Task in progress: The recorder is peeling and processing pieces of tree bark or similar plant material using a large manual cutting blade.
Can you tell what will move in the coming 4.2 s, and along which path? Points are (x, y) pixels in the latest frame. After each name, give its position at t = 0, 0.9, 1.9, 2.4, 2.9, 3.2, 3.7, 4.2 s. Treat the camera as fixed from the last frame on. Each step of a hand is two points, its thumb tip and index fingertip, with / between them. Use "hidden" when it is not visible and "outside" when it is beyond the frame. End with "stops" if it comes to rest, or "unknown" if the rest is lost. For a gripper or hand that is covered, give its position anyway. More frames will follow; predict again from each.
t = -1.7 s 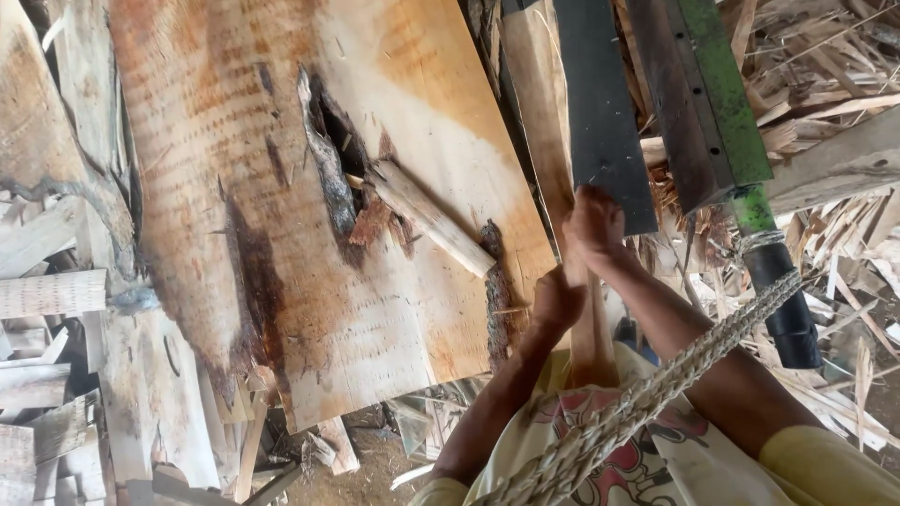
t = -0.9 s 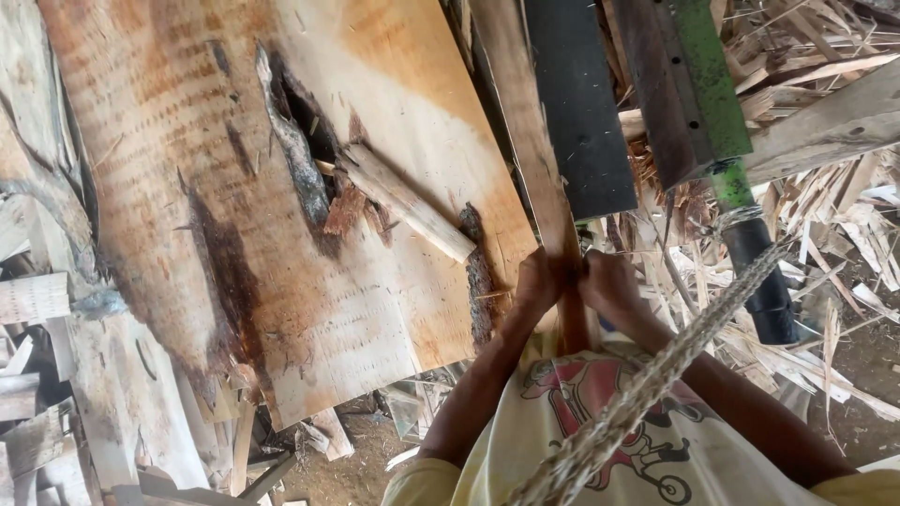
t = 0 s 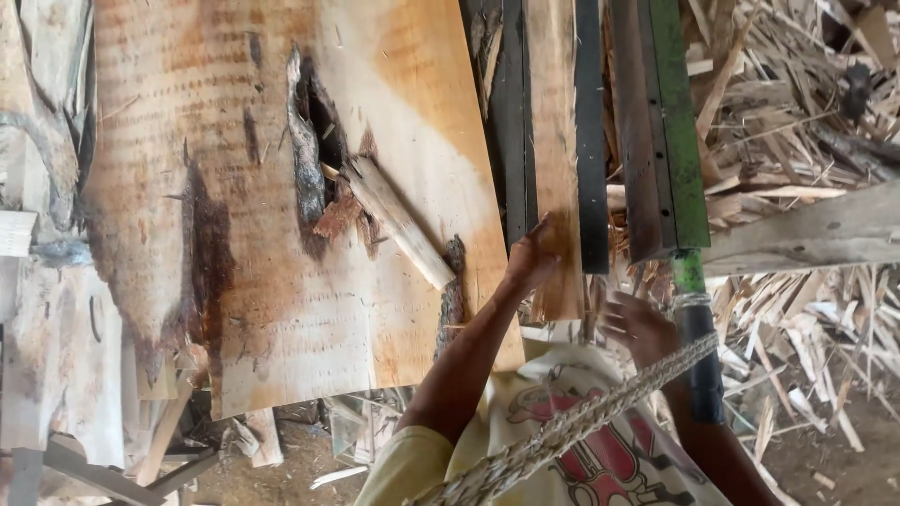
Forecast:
narrow wood veneer strip: (555, 148) (572, 117) (563, 117) (547, 145) (490, 246) (405, 313) (532, 150) (562, 116)
green cutting blade lever with black handle: (668, 148) (638, 142) (623, 134) (644, 139) (668, 145) (668, 145) (668, 145) (655, 135)
left hand: (553, 254)/(546, 209) (558, 201)/(563, 164) (559, 200)/(556, 161) (552, 244)/(544, 197) (429, 310)/(439, 297) (253, 367)/(274, 380) (517, 301)/(523, 287) (568, 224)/(559, 216)
right hand: (632, 306)/(615, 297) (630, 344)/(654, 293) (624, 338)/(643, 311) (640, 334)/(663, 309) (582, 320)/(625, 277) (536, 220)/(545, 198) (546, 238)/(549, 234) (704, 340)/(690, 309)

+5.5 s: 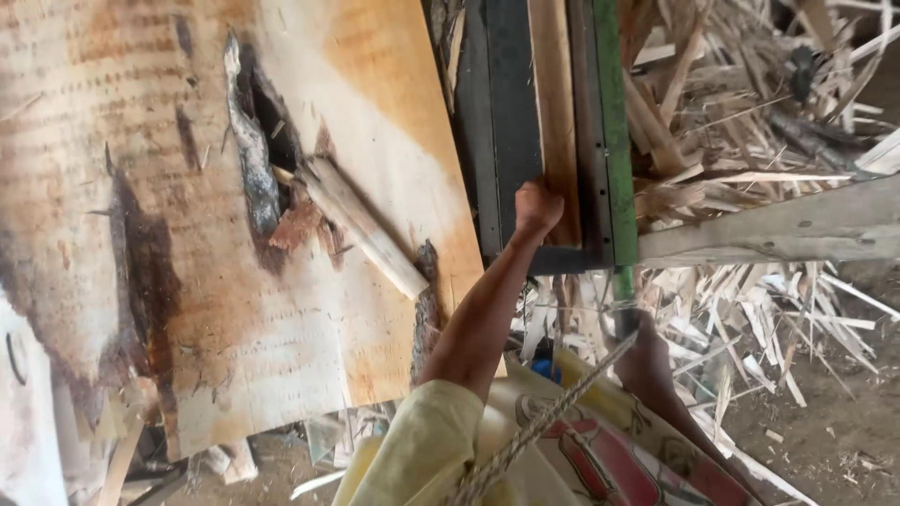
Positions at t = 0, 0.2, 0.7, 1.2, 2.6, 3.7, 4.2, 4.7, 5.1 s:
narrow wood veneer strip: (555, 112) (530, 127) (485, 167) (505, 144) (496, 139) (447, 204) (421, 151) (404, 177) (409, 219)
green cutting blade lever with black handle: (610, 148) (606, 149) (622, 152) (635, 156) (650, 163) (624, 162) (661, 151) (608, 136) (672, 165)
left hand: (553, 196)/(547, 200) (531, 227)/(526, 227) (505, 290)/(501, 272) (539, 248)/(530, 237) (519, 250)/(518, 238) (461, 216)/(476, 236) (436, 167)/(439, 169) (431, 185)/(427, 180) (416, 238)/(419, 235)
right hand: (610, 340)/(631, 317) (607, 337)/(624, 321) (623, 336)/(650, 318) (642, 361)/(664, 337) (644, 351)/(654, 326) (629, 367)/(659, 336) (687, 375)/(703, 343) (609, 348)/(623, 339) (695, 347)/(681, 330)

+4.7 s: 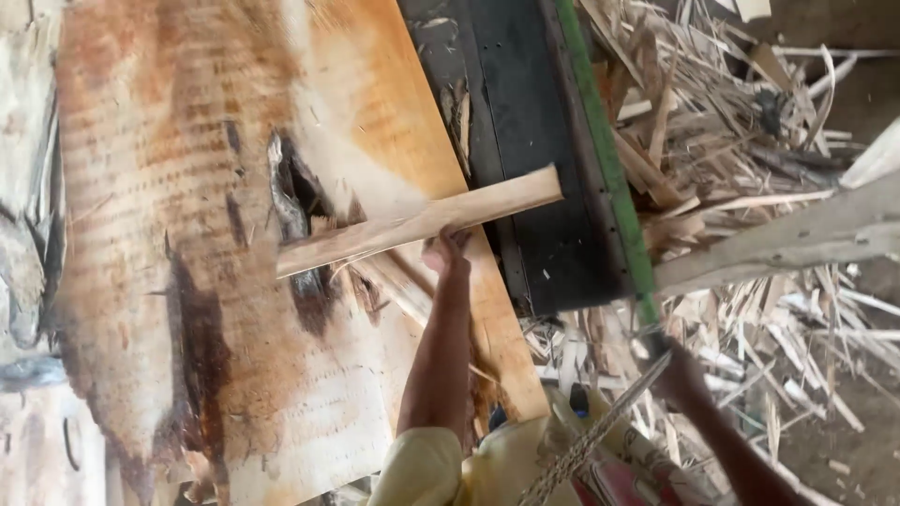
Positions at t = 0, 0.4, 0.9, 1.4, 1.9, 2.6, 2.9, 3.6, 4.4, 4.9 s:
narrow wood veneer strip: (422, 222) (432, 258) (452, 366) (378, 349) hidden hidden hidden hidden hidden hidden
green cutting blade lever with black handle: (602, 162) (662, 176) (617, 205) stops
pale rolled wood piece: (394, 281) (394, 281) (394, 281) (394, 281) (394, 281) (398, 269) (425, 272) hidden hidden hidden
left hand: (447, 226)/(443, 222) (440, 274)/(443, 271) (450, 390)/(452, 397) (372, 414)/(380, 404) (295, 435)/(293, 420) (434, 408)/(422, 384) (416, 416)/(414, 402) (459, 404)/(472, 406) (428, 409)/(429, 403) (273, 427)/(216, 438)
right hand: (640, 359)/(652, 348) (720, 340)/(704, 328) (583, 438)/(574, 430) (521, 413)/(512, 400) (305, 450)/(291, 425) (447, 323)/(454, 289) (463, 317)/(462, 311) (483, 379)/(496, 339) (596, 207)/(564, 194) (376, 315)/(378, 292)

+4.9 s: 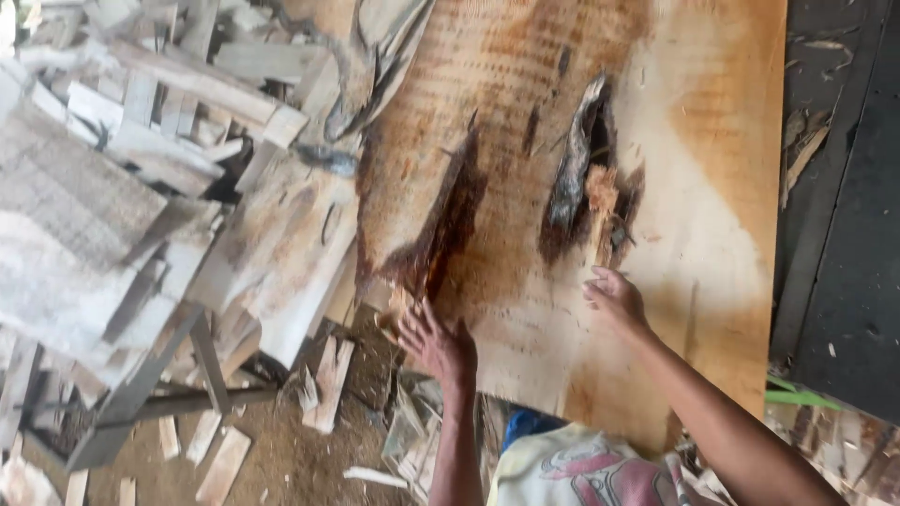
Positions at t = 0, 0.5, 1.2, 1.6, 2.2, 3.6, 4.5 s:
grey curved bark piece: (575, 162) (568, 166) (597, 177) (686, 215) (848, 283) hidden hidden
left hand: (460, 320)/(421, 299) (435, 309)/(430, 317) (455, 318)/(454, 318) (463, 299)/(463, 297) (467, 302)/(464, 308) (464, 296)/(451, 312) (456, 288)/(448, 294)
right hand: (586, 286)/(592, 269) (537, 242)/(569, 227) (603, 234)/(608, 234) unknown

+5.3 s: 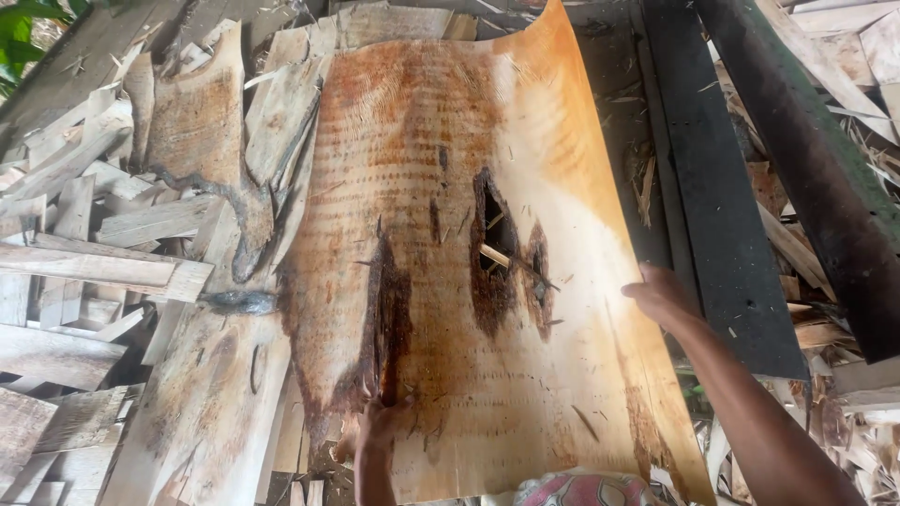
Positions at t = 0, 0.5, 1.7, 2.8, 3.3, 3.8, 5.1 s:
large veneer sheet with knot holes: (475, 260) (521, 265) (583, 332) (726, 312) (718, 305) (686, 282) (715, 253)
left hand: (411, 398)/(408, 398) (430, 417)/(427, 411) outside (583, 467)/(571, 452) (611, 471)/(573, 418) (618, 426)/(602, 426) (674, 407)/(662, 395)
right hand: (626, 292)/(645, 269) (705, 312)/(702, 301) (814, 441)/(804, 438) outside outside (837, 500)/(811, 485) (871, 462)/(823, 449)

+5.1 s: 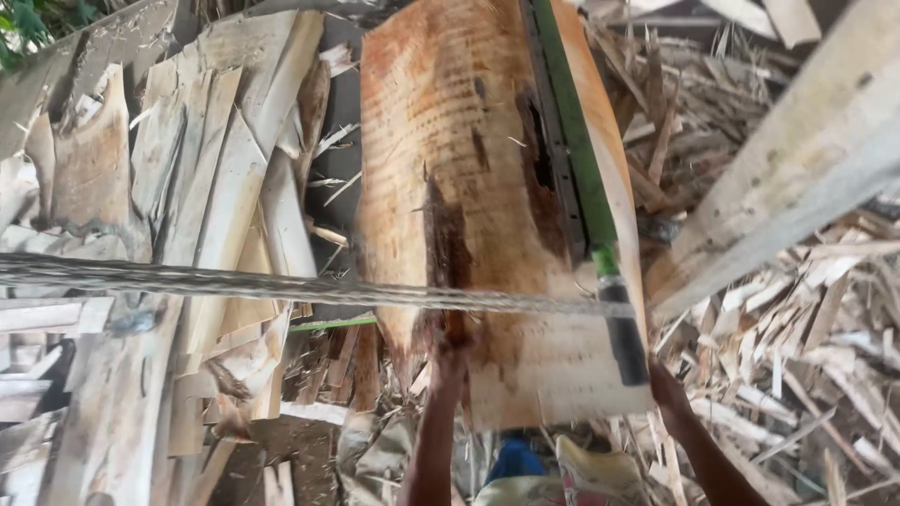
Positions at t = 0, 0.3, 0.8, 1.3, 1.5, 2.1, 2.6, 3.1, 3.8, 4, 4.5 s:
green cutting blade lever with black handle: (572, 148) (572, 148) (572, 148) (572, 148) (572, 148) (585, 136) (582, 133) (575, 136) (553, 150) (543, 170) (559, 174)
large veneer sheet with knot holes: (499, 204) (486, 212) (509, 198) (500, 205) (499, 209) (482, 197) (488, 157) (482, 159) (465, 179) (469, 187) (473, 188)
left hand: (474, 340)/(468, 332) (461, 344)/(456, 338) (480, 350)/(474, 347) (456, 356)/(455, 351) (450, 341)/(450, 337) (460, 328)/(457, 330) (469, 283)/(462, 276) (468, 285)/(467, 282) (470, 282)/(469, 277) (472, 283)/(473, 281) (473, 287)/(477, 282)
right hand: (655, 356)/(634, 352) (650, 365)/(650, 370) (656, 356)/(644, 346) (650, 355)/(662, 344) (658, 371)/(665, 356) (650, 330)/(649, 301) (644, 323)/(642, 298) (642, 319)/(641, 293) (601, 324)/(602, 300) (581, 343)/(586, 324) (588, 360)/(599, 342)

